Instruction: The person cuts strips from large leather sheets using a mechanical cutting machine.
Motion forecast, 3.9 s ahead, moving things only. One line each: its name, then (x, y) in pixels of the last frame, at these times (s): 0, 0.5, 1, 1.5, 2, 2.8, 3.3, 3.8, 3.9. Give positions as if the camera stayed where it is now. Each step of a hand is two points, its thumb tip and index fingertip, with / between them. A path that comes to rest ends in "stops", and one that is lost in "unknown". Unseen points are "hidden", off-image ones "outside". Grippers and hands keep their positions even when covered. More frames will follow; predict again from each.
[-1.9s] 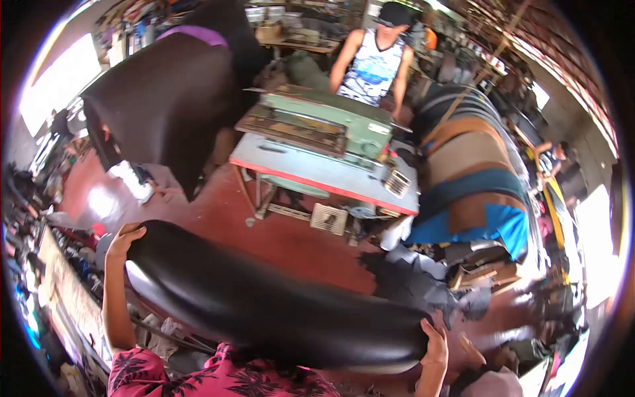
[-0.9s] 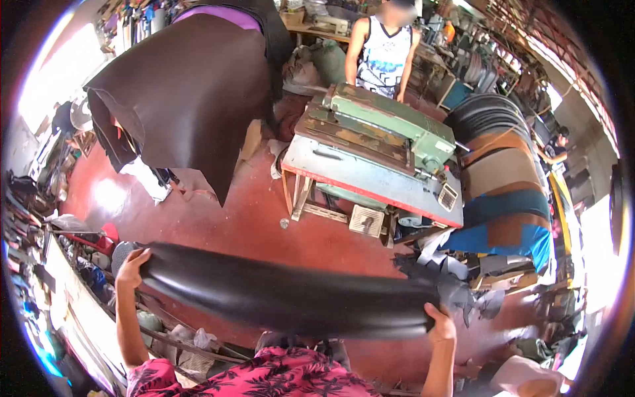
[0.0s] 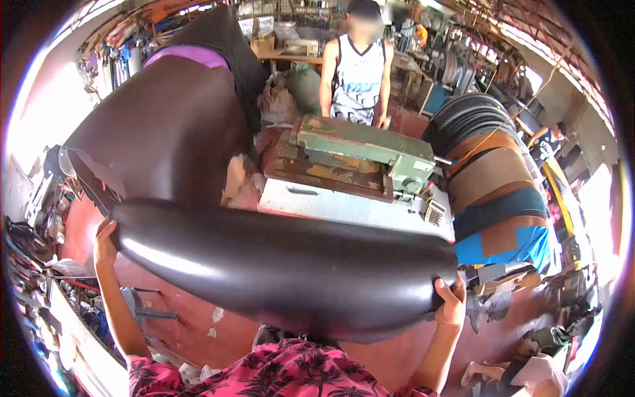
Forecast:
large black leather sheet: (283, 268) (291, 197) (284, 206) (302, 202) (306, 191) (301, 188) (312, 190) (316, 178) (314, 180)
left hand: (111, 223)/(119, 214) (162, 201)/(165, 204) (165, 190)/(167, 192) (182, 187)/(180, 192) (185, 172)/(180, 177) (193, 176)/(190, 174) (191, 180)/(188, 179) unknown
right hand: (438, 281)/(439, 266) (386, 258)/(394, 252) (375, 236)/(378, 232) (374, 231)/(383, 228) (373, 210)/(381, 206) (379, 210)/(382, 205) (380, 199)/(384, 190) stops

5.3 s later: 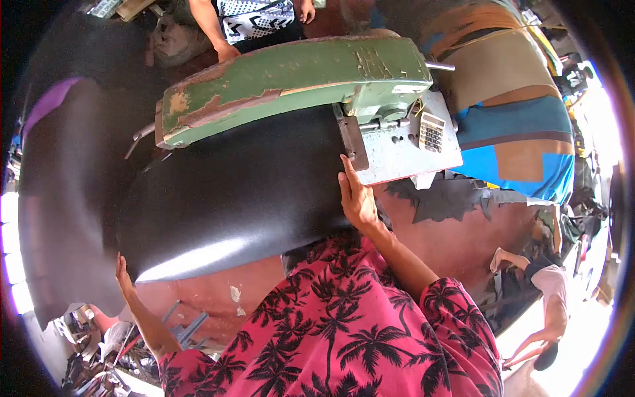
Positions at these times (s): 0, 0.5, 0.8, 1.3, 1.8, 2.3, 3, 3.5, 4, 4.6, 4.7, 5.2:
large black leather sheet: (238, 194) (233, 191) (226, 190) (226, 187) (220, 177) (214, 166) (218, 182) (219, 178) (220, 172) (227, 186) (226, 187) (221, 183)
left hand: (121, 257)/(119, 253) (120, 248)/(118, 243) (116, 241)/(114, 236) (109, 230)/(108, 226) (100, 201)/(99, 198) (94, 178)/(96, 178) (113, 245)/(112, 243) (106, 218)/(103, 215) (100, 187)/(98, 185) (124, 241)/(131, 244) (124, 243)/(124, 240) (109, 223)/(106, 222)
right hand: (342, 176)/(346, 154) (338, 175)/(341, 151) (339, 172)/(344, 159) (335, 173)/(341, 148) (336, 171)/(341, 146) (337, 169)/(342, 146) (335, 167)/(342, 143) (337, 170)/(342, 148) (336, 168)/(343, 145) stops

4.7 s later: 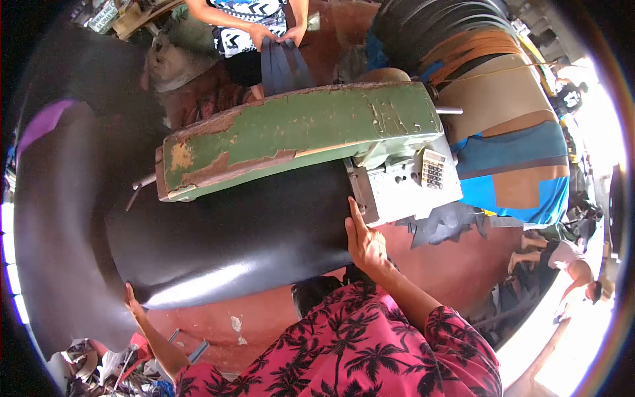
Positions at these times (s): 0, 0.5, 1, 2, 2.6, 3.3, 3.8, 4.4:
large black leather sheet: (233, 236) (230, 236) (229, 228) (236, 250) (232, 247) (228, 224) (221, 216) (172, 150)
left hand: (127, 284)/(125, 279) (111, 266)/(107, 262) (102, 227)/(99, 225) (117, 275)/(112, 269) (105, 241)/(100, 237) (101, 209)/(97, 208) (108, 191)/(105, 192) (116, 170)/(114, 173)
right hand: (348, 223)/(354, 199) (350, 222)/(356, 197) (349, 224)/(353, 201) (349, 223)/(356, 198) (349, 223)/(355, 198) (352, 228)/(357, 203) (351, 237)/(353, 218) (284, 257)/(291, 253)

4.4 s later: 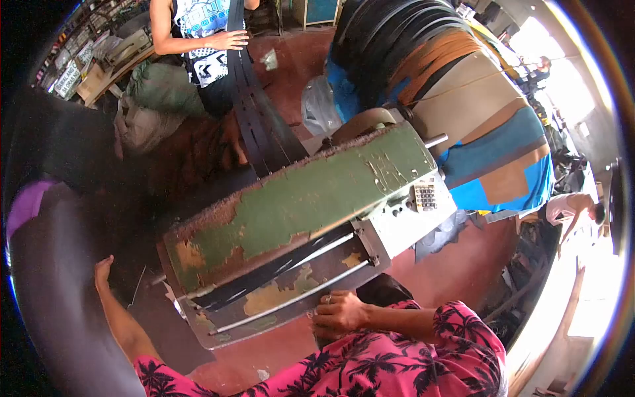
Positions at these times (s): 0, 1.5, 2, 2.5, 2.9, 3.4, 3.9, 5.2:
large black leather sheet: (164, 226) (145, 155) (101, 68) outside (359, 372) (323, 318) (334, 345) (309, 381)
left hand: (112, 256)/(110, 258) (68, 114)/(67, 119) unknown
right hand: (316, 324)/(321, 319) (303, 324)/(317, 315) (303, 325)/(317, 314) (514, 240)/(494, 237) (469, 329)/(465, 308) (452, 317)/(447, 300) (461, 317)/(454, 294) (409, 372)/(417, 342)

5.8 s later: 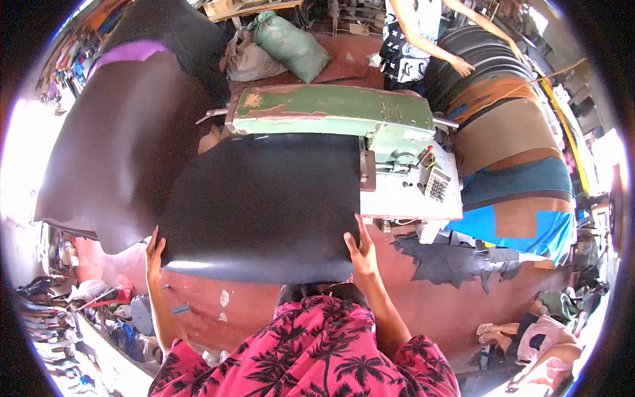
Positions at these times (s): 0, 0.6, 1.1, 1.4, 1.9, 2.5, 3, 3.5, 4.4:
large black leather sheet: (266, 210) (266, 203) (271, 201) (274, 199) (273, 198) (271, 192) (272, 189) (274, 181) (271, 173)
left hand: (163, 239)/(158, 226) (166, 239)/(160, 227) (167, 240)/(162, 228) (168, 240)/(163, 229) (169, 238)/(164, 226) (171, 226)/(165, 215) (175, 213)/(170, 203) (176, 197)/(171, 188) (178, 168)/(173, 169)
right hand: (347, 236)/(360, 218) (348, 227)/(361, 210) (351, 226)/(362, 209) (352, 223)/(361, 208) (352, 219)/(360, 205) (351, 204)/(360, 188) (351, 189)/(359, 175) (351, 184)/(358, 168) (352, 183)/(360, 166)

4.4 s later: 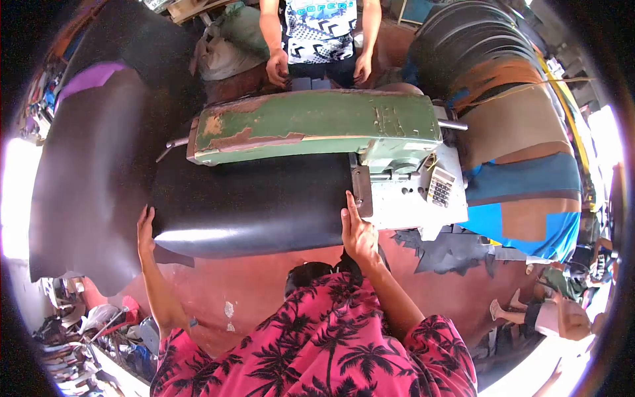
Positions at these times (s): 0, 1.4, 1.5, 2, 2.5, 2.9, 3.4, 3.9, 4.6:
left hand: (151, 210)/(147, 208) (172, 226)/(168, 220) (169, 228)/(165, 222) (153, 238)/(149, 230) (151, 202)/(148, 195) (153, 190)/(152, 185) (160, 231)/(156, 227) (158, 217)/(151, 212) (154, 211)/(147, 204)

